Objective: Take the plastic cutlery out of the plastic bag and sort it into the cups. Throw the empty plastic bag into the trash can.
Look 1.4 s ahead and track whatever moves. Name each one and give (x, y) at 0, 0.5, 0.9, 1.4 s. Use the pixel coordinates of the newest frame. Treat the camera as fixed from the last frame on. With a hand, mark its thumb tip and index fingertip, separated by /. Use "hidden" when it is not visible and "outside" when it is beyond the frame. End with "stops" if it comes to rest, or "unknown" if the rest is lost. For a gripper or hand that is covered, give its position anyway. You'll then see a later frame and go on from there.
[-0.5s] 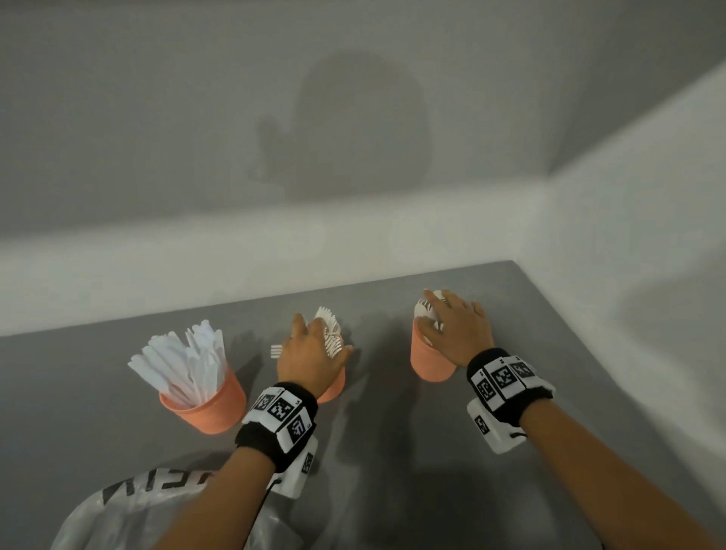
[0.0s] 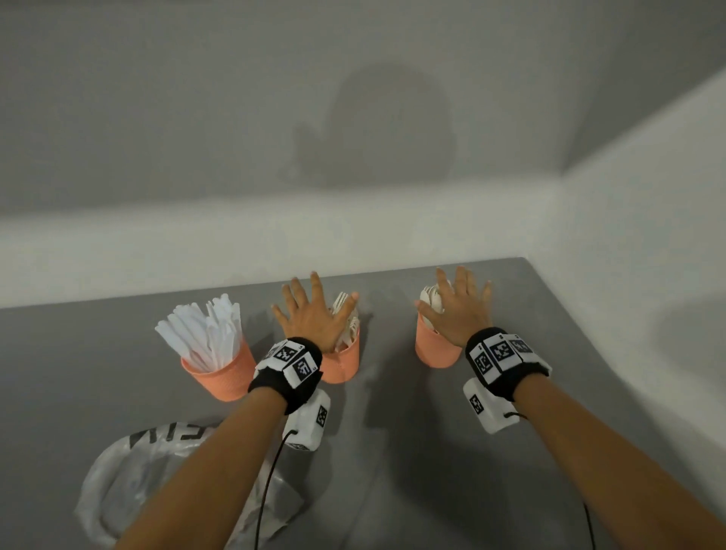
clear plastic bag with black print: (179, 485) (179, 485) (174, 503) (325, 486)
left hand: (357, 294)/(314, 272) (204, 334)/(206, 321) (129, 487)/(123, 456) outside
right hand: (417, 299)/(438, 270) (241, 386)/(257, 323) outside/(221, 433) (359, 543)/(358, 507)

